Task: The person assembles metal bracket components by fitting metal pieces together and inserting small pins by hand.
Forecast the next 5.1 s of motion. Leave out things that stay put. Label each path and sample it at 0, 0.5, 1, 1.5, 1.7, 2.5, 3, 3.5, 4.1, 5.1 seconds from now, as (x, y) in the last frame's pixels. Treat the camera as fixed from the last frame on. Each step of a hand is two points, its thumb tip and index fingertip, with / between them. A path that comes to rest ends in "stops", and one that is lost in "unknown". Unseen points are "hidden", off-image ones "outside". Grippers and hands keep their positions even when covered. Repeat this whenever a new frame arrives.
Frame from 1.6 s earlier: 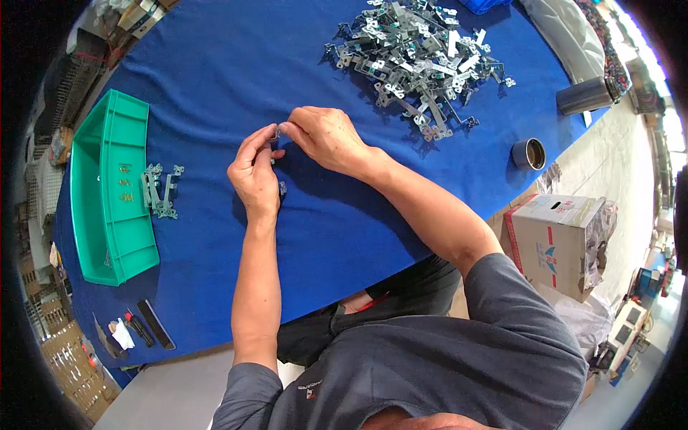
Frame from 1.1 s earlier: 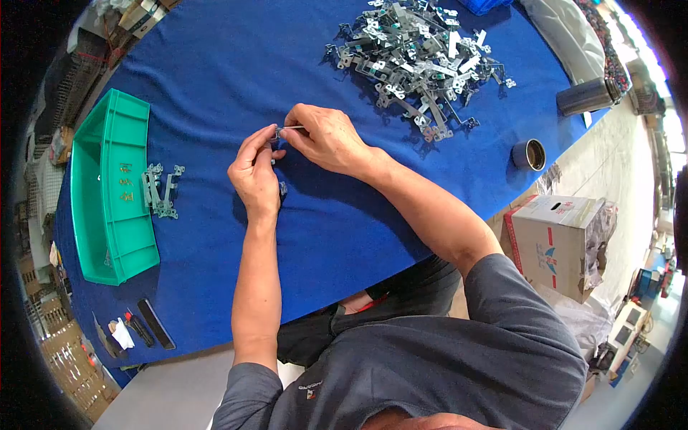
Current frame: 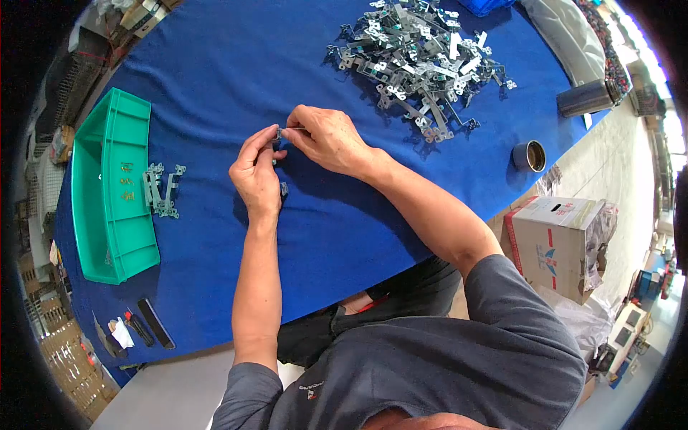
metal bracket: (276, 162) (282, 165) (266, 131) (274, 157) stops
left hand: (268, 141)/(274, 126) (276, 141)/(257, 114) (240, 133)/(245, 112) (266, 133)/(265, 118) (270, 135)/(269, 121) stops
right hand: (288, 131)/(297, 126) (284, 141)/(284, 134) (290, 124)/(295, 122) (289, 131)/(289, 125) (290, 129)/(292, 123) (290, 131)/(297, 123) (289, 130)/(297, 125) (291, 130)/(300, 125) (290, 130)/(296, 124) (291, 130)/(292, 123)

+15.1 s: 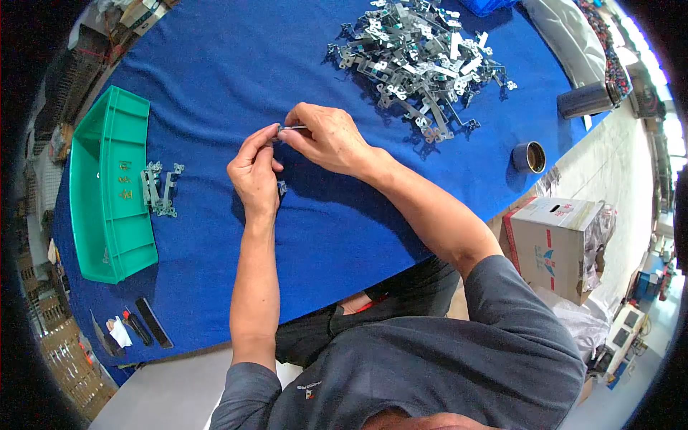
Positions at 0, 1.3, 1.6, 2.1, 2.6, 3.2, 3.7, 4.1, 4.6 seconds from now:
thin metal pin tool: (295, 128) (307, 120) (303, 122) hidden hidden hidden hidden (289, 118) (290, 115)
metal bracket: hidden hidden hidden hidden hidden (435, 114) (274, 126) (267, 163) (266, 177)
left hand: (269, 143)/(274, 126) (210, 161)/(214, 148) (173, 180)/(165, 164) (186, 167)/(170, 149) (333, 101)/(336, 83) (443, 107)/(459, 105) (278, 118)/(259, 84) (259, 182)/(258, 161) (155, 324)/(144, 321)
right hand: (285, 131)/(298, 128) (290, 123)/(300, 117) (287, 125)/(296, 120) (292, 141)/(298, 133) (294, 142)/(294, 137) (296, 141)/(301, 135) (293, 130)/(298, 124) (289, 123)/(298, 116) (288, 122)/(298, 116)

